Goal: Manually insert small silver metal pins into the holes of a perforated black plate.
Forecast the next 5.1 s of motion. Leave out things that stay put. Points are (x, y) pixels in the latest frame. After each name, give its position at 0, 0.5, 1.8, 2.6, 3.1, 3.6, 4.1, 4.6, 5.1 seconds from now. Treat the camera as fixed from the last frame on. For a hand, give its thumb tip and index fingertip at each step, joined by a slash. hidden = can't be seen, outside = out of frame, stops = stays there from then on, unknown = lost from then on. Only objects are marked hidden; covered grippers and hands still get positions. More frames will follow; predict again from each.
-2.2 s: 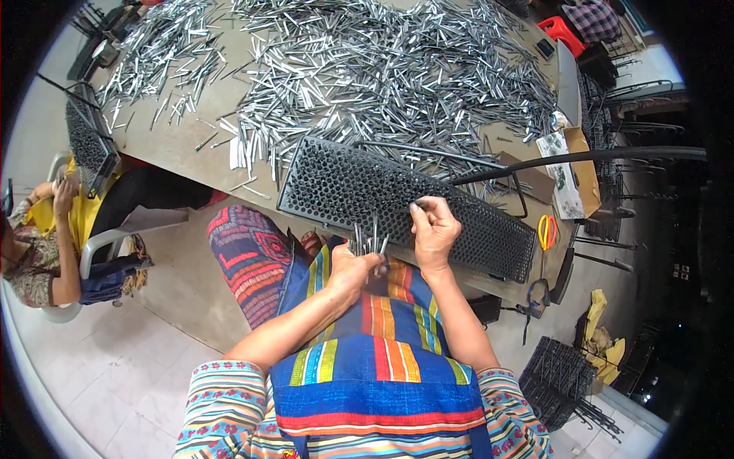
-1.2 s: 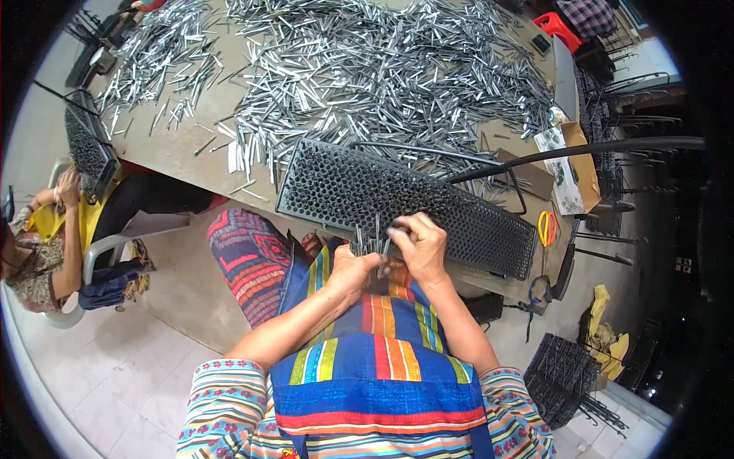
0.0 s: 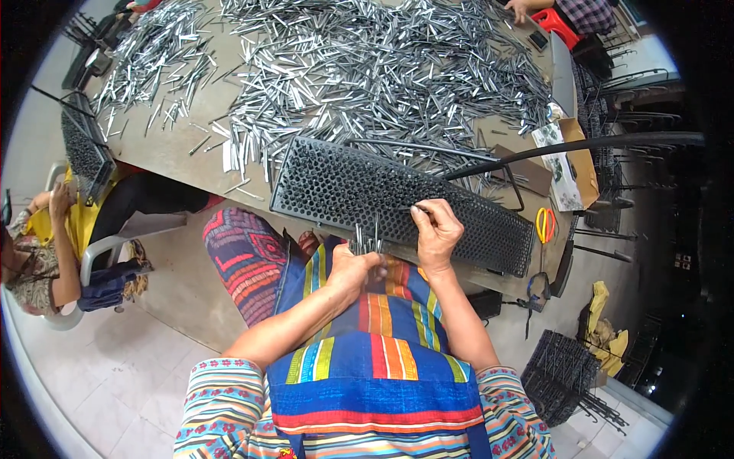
bundle of silver metal pins: (365, 244) (367, 246) (371, 257) (368, 264) (367, 253) (377, 249) (373, 249) (376, 246) (383, 248)
silver metal pin: hidden hidden hidden hidden hidden (395, 248) (393, 250) (405, 251) (429, 219)
left hand: (380, 258)/(380, 253) (383, 260)/(383, 255) (384, 271)/(386, 264) (382, 282)/(383, 275) (381, 269)/(381, 264) (396, 262)/(398, 255) (390, 263)/(394, 257) (395, 262)/(398, 256) (399, 263)/(400, 257)
right hand: (416, 209)/(417, 207) (406, 213)/(408, 209) (389, 240)/(388, 236) (421, 220)/(422, 214) (417, 217)/(417, 211) (397, 249)/(397, 252) (400, 251)/(401, 254) (411, 245)/(411, 244) (436, 223)/(438, 218)

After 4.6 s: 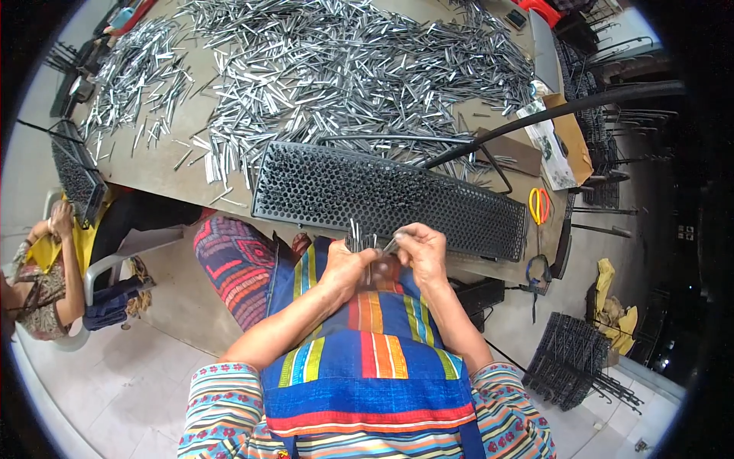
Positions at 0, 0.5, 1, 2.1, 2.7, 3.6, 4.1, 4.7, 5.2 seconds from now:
bundle of silver metal pins: (360, 241) (368, 242) (369, 242) (365, 249) (337, 255) (337, 241) (330, 240) (340, 243) (339, 241)
silver metal pin: (391, 243) (412, 209) (405, 210) hidden hidden hidden hidden hidden hidden
silver metal pin: hidden hidden hidden hidden hidden hidden (362, 239) (368, 202) (364, 202)
left hand: (381, 256)/(384, 249) (385, 256)/(386, 250) (385, 257)/(386, 251) (385, 262)/(385, 252) (357, 266)/(357, 261) (355, 251)/(356, 246) (352, 245)/(352, 240) (357, 254)/(356, 249) (359, 252)/(357, 247)
right hand: (397, 237)/(397, 236) (419, 212)/(421, 207) (412, 215)/(414, 210) (387, 252)/(387, 249) (385, 222)/(387, 218) (361, 229)/(363, 224) (368, 228)/(367, 227) (376, 205)/(374, 199) (371, 209)/(371, 204)

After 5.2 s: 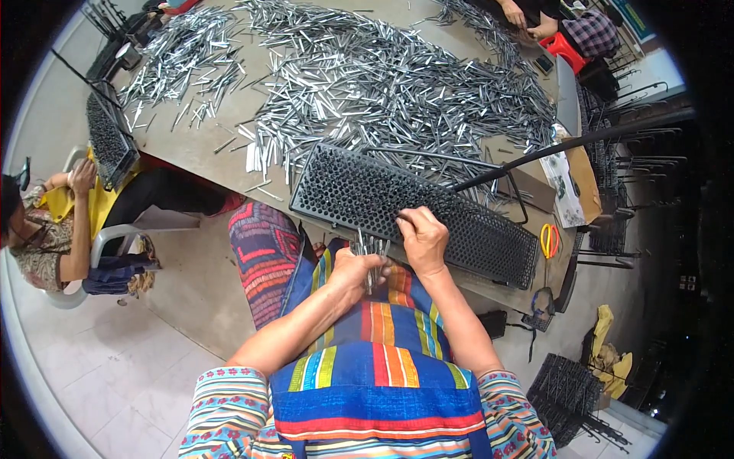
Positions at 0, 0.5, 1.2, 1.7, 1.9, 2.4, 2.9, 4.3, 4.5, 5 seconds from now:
bundle of silver metal pins: (368, 247) (374, 249) (375, 279) (373, 256) (376, 253) (381, 251) (382, 249) (388, 247) (385, 247) (379, 245)
left hand: (385, 260)/(384, 255) (390, 263)/(392, 256) (386, 297)/(388, 284) (387, 271)/(389, 266) (390, 267)/(392, 263) (397, 266)/(398, 257) (399, 264)/(400, 257) (401, 260)/(404, 253) (399, 261)/(400, 254) (396, 260)/(398, 254)
right hand: (403, 221)/(403, 216) (395, 251)/(394, 251) (420, 220)/(421, 213) (414, 220)/(415, 215) (411, 221)/(412, 216) (400, 251)/(401, 246) (431, 232)/(431, 231) (415, 247)/(417, 242) (415, 253)/(415, 250) (420, 252)/(421, 250)

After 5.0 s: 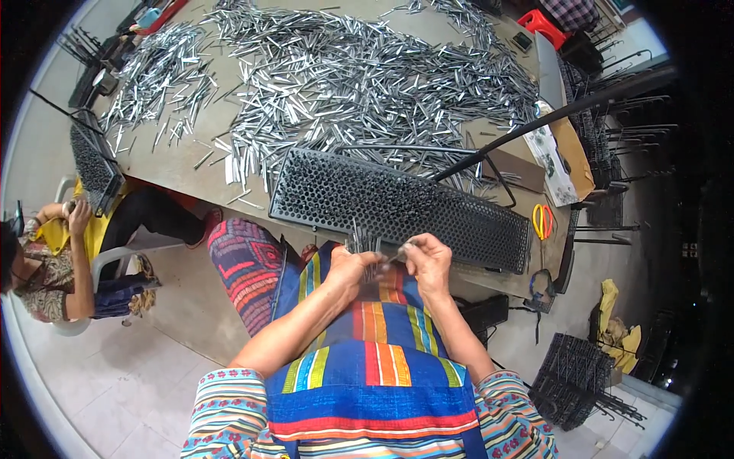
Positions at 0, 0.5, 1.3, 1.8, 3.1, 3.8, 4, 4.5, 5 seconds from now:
bundle of silver metal pins: (362, 243) (370, 244) (371, 249) (370, 247) (374, 290) (365, 270) (361, 266) (338, 256) (342, 264)
silver metal pin: (396, 256) (408, 215) hidden hidden hidden hidden hidden hidden hidden
left hand: (380, 257)/(382, 250) (386, 259)/(386, 253) (388, 261)/(390, 258) (385, 263)/(388, 257) (384, 307)/(391, 297) (381, 283)/(382, 280) (376, 277)/(378, 274) (353, 262)/(355, 260) (356, 272)/(358, 271)
right hand: (404, 246)/(405, 245) (416, 220)/(417, 215) (430, 231)/(429, 227) (434, 226)/(432, 219) (377, 273)/(366, 258) (380, 272)/(381, 272) (381, 267)/(381, 268) (383, 246)/(383, 247) (373, 209)/(374, 204)

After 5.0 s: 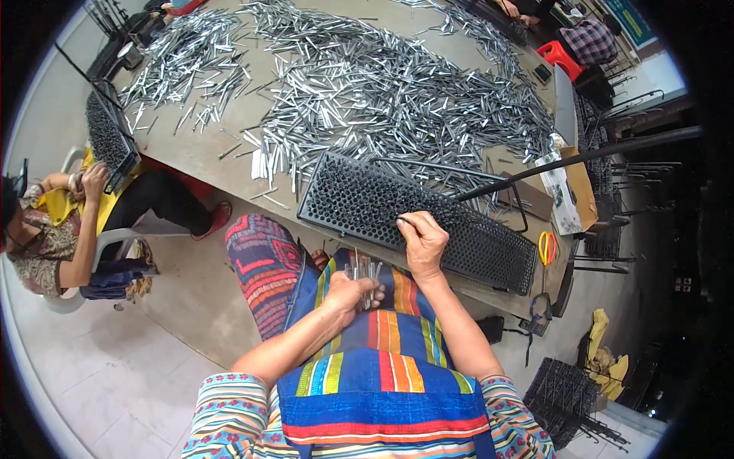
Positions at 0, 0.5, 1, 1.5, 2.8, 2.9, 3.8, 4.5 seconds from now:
bundle of silver metal pins: (364, 272) (363, 263) (365, 257) (369, 256) (374, 257) stops
left hand: (377, 282)/(378, 281) (376, 272)/(378, 272) (380, 268)/(381, 264) (383, 269)/(382, 263) (389, 270)/(391, 264) (388, 270)/(391, 263) (391, 273)/(390, 269) (393, 274)/(392, 268)
right hand: (402, 222)/(403, 217) (395, 223)/(396, 219) (391, 242)/(392, 236) (412, 223)/(414, 220) (420, 229)/(421, 224) (420, 229)/(420, 224) (411, 233)/(412, 229) (401, 253)/(402, 248)

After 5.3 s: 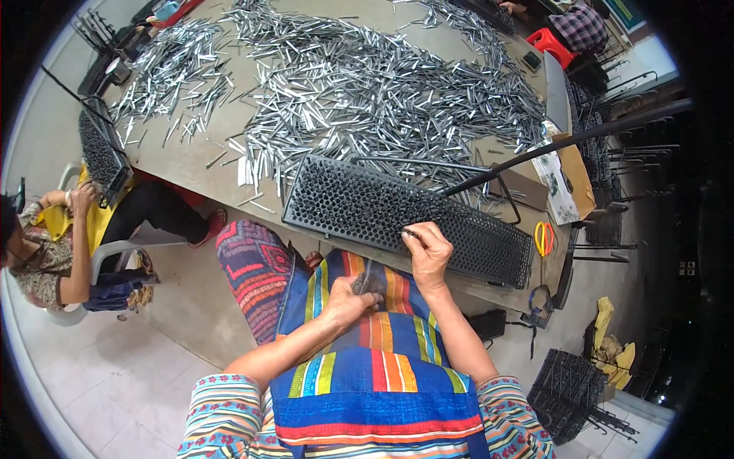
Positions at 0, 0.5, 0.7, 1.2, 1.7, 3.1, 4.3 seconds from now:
bundle of silver metal pins: (365, 283) (372, 262) (371, 262) (373, 258) (374, 260) (379, 264) (380, 260)
silver metal pin: hidden hidden hidden (389, 258) (389, 273) (422, 229) hidden
left hand: (378, 297)/(382, 292) (384, 273)/(387, 271) (384, 271)/(387, 272) (390, 269)/(392, 264) (385, 272)/(390, 265) (390, 277)/(391, 273) (392, 273)/(394, 268)
right hand: (408, 236)/(409, 229) (407, 240)/(408, 234) (409, 237)/(410, 232) (393, 262)/(392, 260) (397, 258)/(396, 260) (426, 234)/(427, 232) (419, 236)/(422, 232)

